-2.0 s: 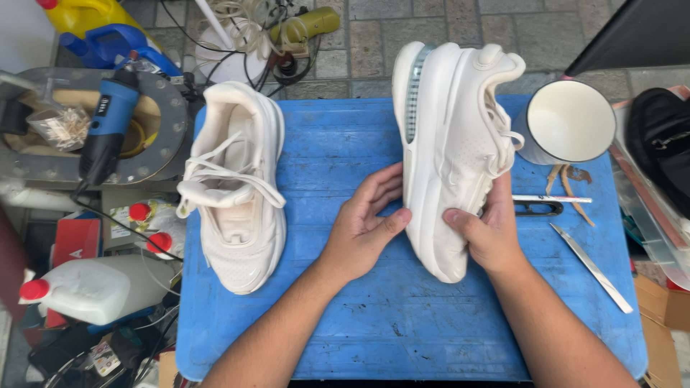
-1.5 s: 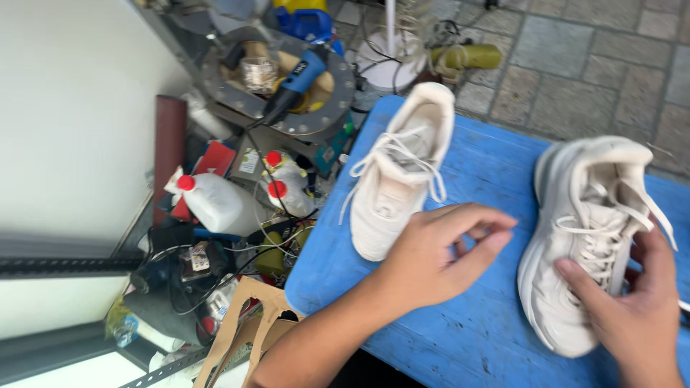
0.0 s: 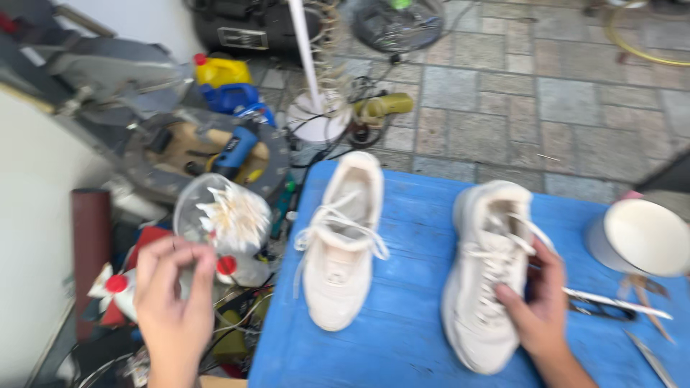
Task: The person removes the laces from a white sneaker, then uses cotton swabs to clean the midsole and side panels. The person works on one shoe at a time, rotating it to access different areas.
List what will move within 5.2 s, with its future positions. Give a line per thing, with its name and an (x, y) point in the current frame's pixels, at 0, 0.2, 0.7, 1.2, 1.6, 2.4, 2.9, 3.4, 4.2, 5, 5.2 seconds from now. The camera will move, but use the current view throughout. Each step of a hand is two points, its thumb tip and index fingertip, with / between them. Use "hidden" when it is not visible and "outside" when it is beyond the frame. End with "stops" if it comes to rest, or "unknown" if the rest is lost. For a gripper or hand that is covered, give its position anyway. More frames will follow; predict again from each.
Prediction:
white sneaker: (491, 275) (472, 276) (473, 289) (475, 283) (487, 282) (476, 274) (473, 276) (474, 277) (472, 275) (447, 264) (433, 257)
clear plastic tub of cotton swabs: (223, 216) (384, 266) (540, 257) (563, 248) stops
white enamel mug with dark rim: (640, 238) (640, 238) (640, 238) (640, 238) (640, 238) (640, 238) (640, 238) (661, 250) (666, 256) (658, 253) (658, 253)
cotton swab: hidden hidden hidden hidden (573, 254) (673, 253) (669, 266) (669, 273) (657, 283) (677, 274) (675, 275)
left hand: (212, 259)/(206, 253) (356, 312)/(359, 301) (488, 297)/(491, 260) (482, 277)/(489, 256) (478, 274)/(482, 234) (486, 293)/(495, 264) (485, 293)/(492, 264) (486, 294)/(492, 264) (483, 294)/(486, 262) (452, 263)/(419, 252) (426, 249)/(407, 242)
right hand: (496, 287)/(531, 238) (492, 317)/(544, 249) (518, 291)/(575, 261) (557, 272)/(567, 254) (567, 263)/(573, 251) (689, 260)/outside (674, 272)/(677, 271) (675, 267)/(689, 272) (660, 285)/(674, 289) (666, 268)/(686, 282) (665, 269)/(686, 283)

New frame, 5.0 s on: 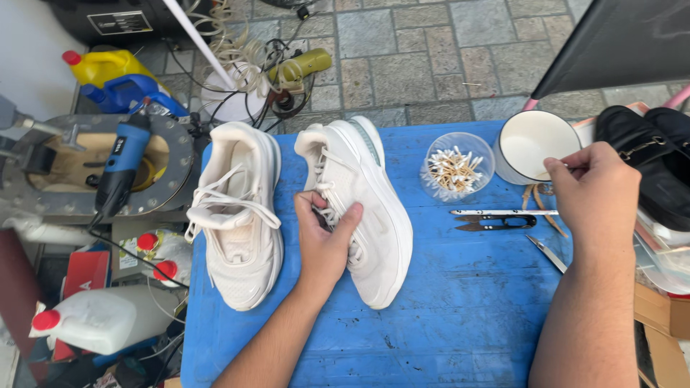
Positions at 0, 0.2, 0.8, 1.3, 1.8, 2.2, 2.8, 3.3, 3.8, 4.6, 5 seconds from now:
white sneaker: (361, 210) (348, 207) (340, 200) (354, 199) (352, 188) stops
cotton swab: (561, 166) (561, 168) (573, 142) (423, 276) (413, 274) (404, 271) (402, 271) (400, 275) stops
left hand: (356, 207)/(326, 204) (332, 200)/(315, 199) (353, 204)/(316, 194) (346, 194)/(318, 185) (340, 189)/(310, 168) stops
right hand: (552, 163)/(569, 171) (553, 165)/(570, 172) (588, 154)/(589, 155) (431, 279)/(440, 267) (415, 279)/(418, 273) (408, 278)/(412, 271) (407, 277)/(411, 273) stops

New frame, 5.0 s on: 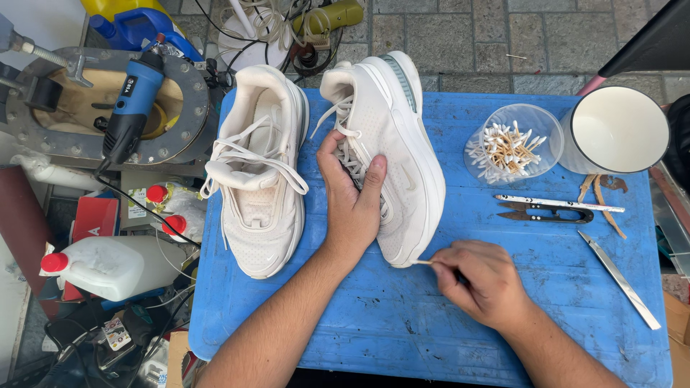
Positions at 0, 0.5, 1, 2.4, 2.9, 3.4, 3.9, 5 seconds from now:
white sneaker: (391, 158) (391, 159) (390, 159) (389, 159) (388, 160) (385, 167) (396, 171) (411, 172)
cotton swab: (429, 263) (435, 253) (419, 269) (426, 255) (416, 264) (442, 247) (465, 217) (526, 249)
left hand: (380, 159)/(344, 131) (381, 160)/(344, 132) (380, 161)/(343, 132) (377, 159)/(342, 131) (377, 160)/(340, 131) (385, 167)/(326, 132) (385, 183)/(338, 138) (395, 200)/(405, 166)
right hand: (435, 265)/(440, 260) (437, 260)/(441, 257) (431, 268)/(435, 267) (428, 263)/(425, 255) (425, 270)/(421, 260) (443, 254)/(439, 251) (468, 227)/(460, 234) (555, 154)/(555, 142)

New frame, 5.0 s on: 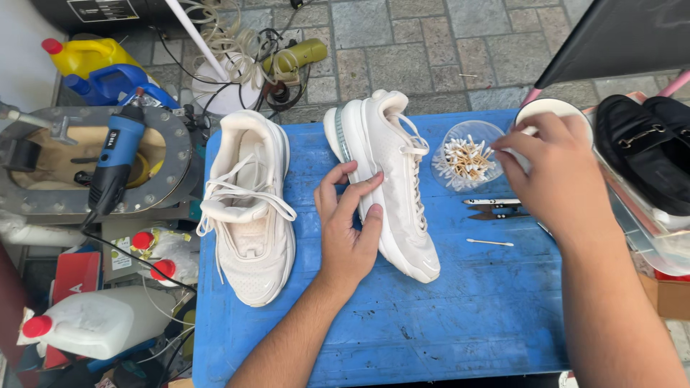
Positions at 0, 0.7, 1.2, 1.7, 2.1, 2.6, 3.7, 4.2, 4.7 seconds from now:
white enamel mug with dark rim: (551, 129) (551, 129) (551, 129) (551, 129) (551, 129) (550, 137) (542, 141) stops
cotton swab: hidden (462, 152) (549, 108) (595, 134) (577, 131) (558, 143) (571, 144) (563, 151) (568, 148)
right hand: (501, 159)/(499, 150) (462, 160)/(463, 149) (542, 115)/(546, 111) (583, 131)/(592, 113) (567, 130)/(575, 124) (572, 127)/(582, 129) (561, 140)/(577, 139) stops

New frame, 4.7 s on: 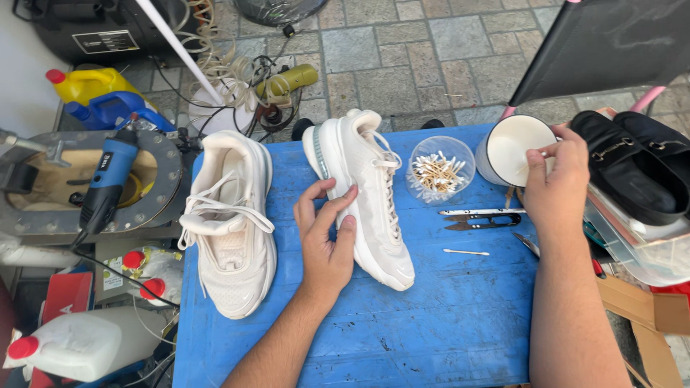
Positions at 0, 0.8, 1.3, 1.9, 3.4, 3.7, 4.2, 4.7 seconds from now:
white sneaker: (361, 197) (368, 191) (347, 215) (362, 281) (369, 284) stops
cotton swab: (537, 162) (420, 223) (424, 225) (409, 272) (339, 284) stops
left hand: (350, 220)/(356, 194) (395, 245)/(362, 181) (317, 254)/(330, 196) (304, 308)/(325, 255) (324, 303)/(339, 254) stops
right hand: (533, 152)/(543, 156) (431, 223)/(439, 212) (438, 226)/(442, 217) (418, 276)/(433, 268) (340, 287)/(352, 280) stops

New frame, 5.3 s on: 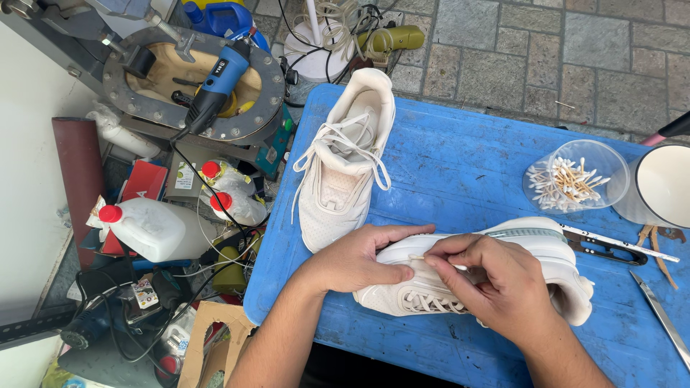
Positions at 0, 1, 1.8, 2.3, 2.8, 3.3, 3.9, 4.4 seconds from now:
white sneaker: (465, 272) (464, 269) (465, 266) (466, 266) (465, 267) (464, 267) (497, 276) (486, 236)
cotton swab: (438, 262) (438, 262) (449, 254) (439, 263) (435, 264) (474, 247) (606, 241) (570, 219)
left hand: (411, 278)/(433, 233) (411, 276)/(433, 231) (410, 278)/(424, 245) (407, 284)/(425, 244) (406, 285)/(425, 242) (408, 280)/(424, 238) (438, 239)/(472, 217) (449, 186)/(438, 169)
right hand: (434, 265)/(461, 267) (435, 263)/(462, 267) (447, 255)/(469, 254) (442, 266)/(464, 263) (436, 267)/(459, 265) (474, 249)/(496, 245) (609, 229)/(577, 243) (537, 253)/(557, 247)

